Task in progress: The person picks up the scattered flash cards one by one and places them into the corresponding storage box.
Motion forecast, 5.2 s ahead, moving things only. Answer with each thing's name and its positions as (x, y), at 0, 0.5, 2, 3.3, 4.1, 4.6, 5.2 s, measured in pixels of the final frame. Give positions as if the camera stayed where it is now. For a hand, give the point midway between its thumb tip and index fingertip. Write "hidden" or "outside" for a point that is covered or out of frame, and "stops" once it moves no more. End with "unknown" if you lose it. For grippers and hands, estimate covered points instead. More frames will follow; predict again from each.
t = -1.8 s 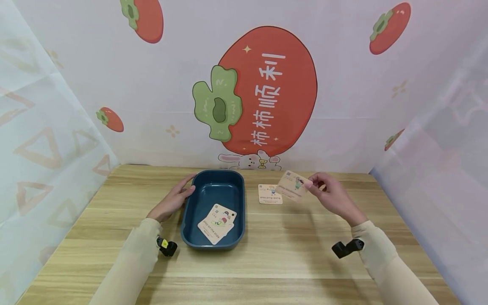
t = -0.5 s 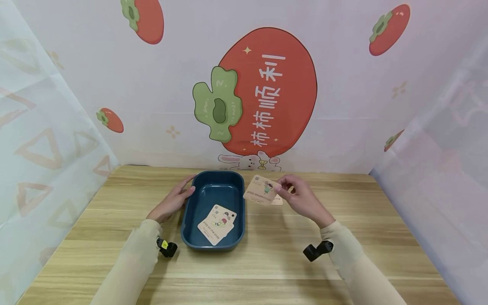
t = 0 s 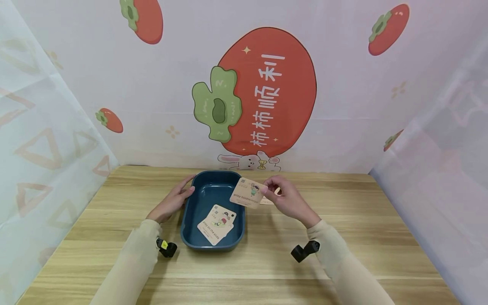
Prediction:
beige flash card with a green-dressed cartoon figure: (248, 193) (238, 196) (234, 206) (231, 217) (231, 217) (227, 218) (225, 223)
right hand: (261, 192) (252, 193) (244, 202) (244, 206) (247, 210) (241, 214) (245, 208)

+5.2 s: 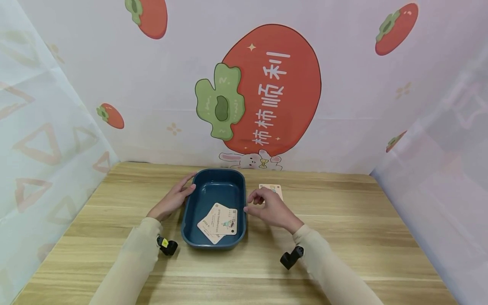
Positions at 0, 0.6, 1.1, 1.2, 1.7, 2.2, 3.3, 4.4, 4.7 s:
right hand: (246, 208) (268, 198) (275, 196) (275, 196) (275, 195) (276, 195) (284, 194) stops

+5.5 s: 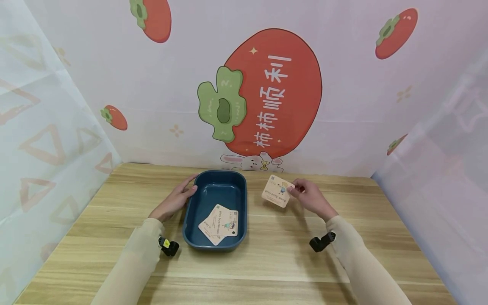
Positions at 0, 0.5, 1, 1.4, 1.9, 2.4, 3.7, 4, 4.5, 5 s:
beige flash card with a blue-dressed cartoon figure: (278, 191) (276, 185) (268, 183) (255, 189) (242, 198) (238, 205) (229, 220) (225, 224) stops
left hand: (195, 180) (195, 181) (195, 181) (195, 181) (195, 180) (196, 181) (196, 181) (196, 181) (196, 180) (184, 163)
right hand: (290, 191) (288, 185) (281, 184) (268, 190) (254, 198) (248, 202) (243, 212) (243, 213) (254, 210) (305, 176)

